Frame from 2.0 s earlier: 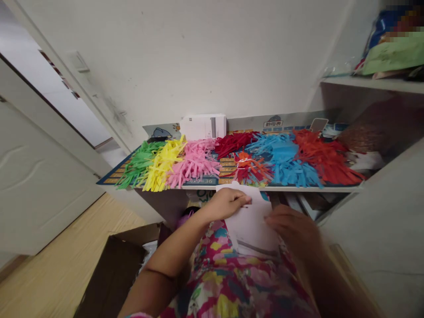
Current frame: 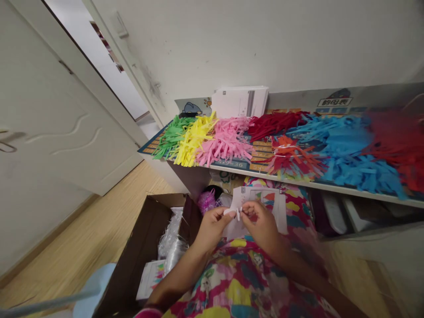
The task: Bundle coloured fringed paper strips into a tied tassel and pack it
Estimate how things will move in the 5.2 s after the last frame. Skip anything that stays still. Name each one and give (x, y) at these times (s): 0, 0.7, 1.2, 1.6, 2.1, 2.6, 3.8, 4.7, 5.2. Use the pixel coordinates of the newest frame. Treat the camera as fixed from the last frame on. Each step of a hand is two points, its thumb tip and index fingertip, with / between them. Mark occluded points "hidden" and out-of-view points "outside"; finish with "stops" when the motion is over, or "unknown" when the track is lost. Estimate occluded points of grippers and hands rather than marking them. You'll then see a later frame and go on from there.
white paper packaging envelope: (257, 210) (262, 207) (266, 207) (279, 226) (279, 243) (278, 243) (267, 227) (272, 228) (268, 230)
left hand: (237, 211)/(236, 217) (245, 214)/(246, 219) (248, 213)/(248, 217) (268, 247)/(269, 250) (270, 317)/(297, 271) (306, 290)/(263, 267) (264, 229)/(267, 223) (266, 224)/(268, 226) (285, 257)/(274, 261)
right hand: (243, 211)/(242, 209) (243, 217)/(245, 213) (273, 219)/(267, 223) (330, 256)/(321, 213) (289, 261)/(272, 217) (275, 258)/(261, 228) (273, 227)/(270, 229) (292, 234)/(283, 234) (284, 240)/(284, 242)

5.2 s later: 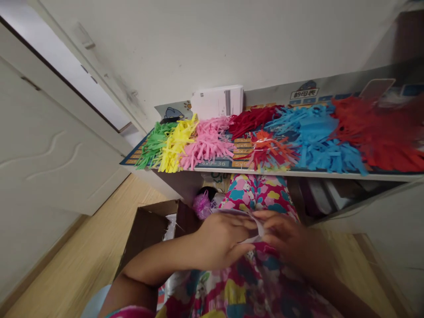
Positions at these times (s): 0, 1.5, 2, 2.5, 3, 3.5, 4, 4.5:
white paper packaging envelope: (245, 224) (257, 216) (264, 203) (272, 201) (268, 203) (271, 195) (278, 200) (284, 204)
left hand: (257, 248)/(249, 253) (260, 214)/(260, 213) (274, 207)/(272, 201) (270, 194)/(273, 196) (266, 191)/(263, 194) (273, 191)/(265, 195) (262, 193)/(245, 165) (247, 202)/(240, 194)
right hand: (262, 231)/(262, 234) (260, 220)/(261, 224) (261, 209)/(259, 209) (265, 205)/(268, 208) (260, 201)/(262, 197) (269, 199)/(268, 201) (301, 202)/(301, 204) (310, 210)/(313, 215)

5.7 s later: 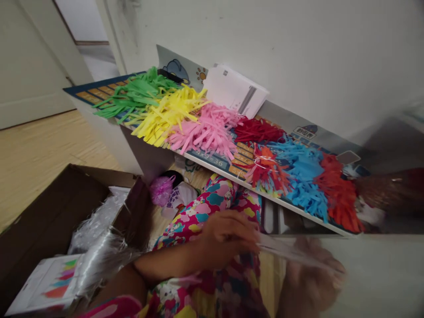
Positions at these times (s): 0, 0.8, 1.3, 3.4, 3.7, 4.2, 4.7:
white paper packaging envelope: (291, 251) (246, 225) (236, 215) (273, 250) (266, 238) (265, 238) (267, 242)
left hand: (262, 253)/(262, 254) (226, 252)/(225, 246) (221, 233)/(208, 233) (249, 252)/(262, 242) (237, 241)/(243, 224) (230, 237)/(222, 232) (234, 250)/(226, 243)
right hand: (318, 263)/(313, 257) (262, 269)/(260, 263) (244, 242)/(248, 253) (285, 264)/(280, 246) (287, 261)/(280, 237) (309, 262)/(296, 259) (298, 266)/(296, 261)

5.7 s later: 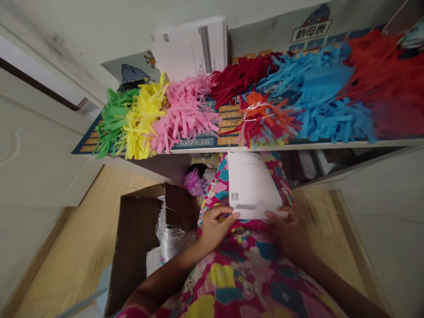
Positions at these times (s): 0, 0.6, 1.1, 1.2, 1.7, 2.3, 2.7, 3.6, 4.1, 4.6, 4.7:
white paper packaging envelope: (253, 185) (246, 184) (243, 183) (243, 183) (241, 181) (239, 181) (233, 178) (231, 180) (229, 180) (225, 179) (224, 180)
left hand: (238, 213)/(235, 214) (237, 213)/(234, 218) (239, 212)/(241, 215) (239, 212)/(241, 215) (236, 209)/(227, 196) (236, 206)/(229, 202) (231, 202)/(228, 200) (222, 198)/(227, 201) (234, 203)/(230, 201) (234, 204)/(228, 202) (231, 204)/(227, 202)
right hand: (267, 210)/(278, 220) (256, 210)/(269, 221) (253, 208)/(258, 219) (252, 208)/(258, 219) (249, 205)/(251, 210) (248, 197)/(260, 201) (245, 196)/(254, 196) (239, 202)/(244, 207) (236, 199)/(249, 210) (238, 199)/(247, 197) (238, 200)/(248, 192)

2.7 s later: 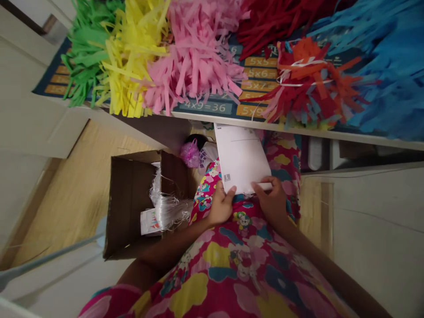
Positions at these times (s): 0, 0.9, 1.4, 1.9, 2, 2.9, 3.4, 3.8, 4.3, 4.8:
white paper packaging envelope: (242, 159) (239, 161) (237, 161) (232, 159) (231, 160) (158, 165) outside (350, 203) (316, 194) (334, 181)
left hand: (236, 185)/(232, 182) (227, 180)/(230, 183) (239, 187)/(233, 183) stops
right hand: (253, 182)/(261, 182) (246, 187)/(248, 192) (242, 183)/(253, 196) (244, 184)/(253, 182) (244, 185)/(255, 177) (259, 207)/(258, 219) (320, 197)/(281, 209) outside/(395, 140) (422, 144)/(378, 144) outside/(409, 156)

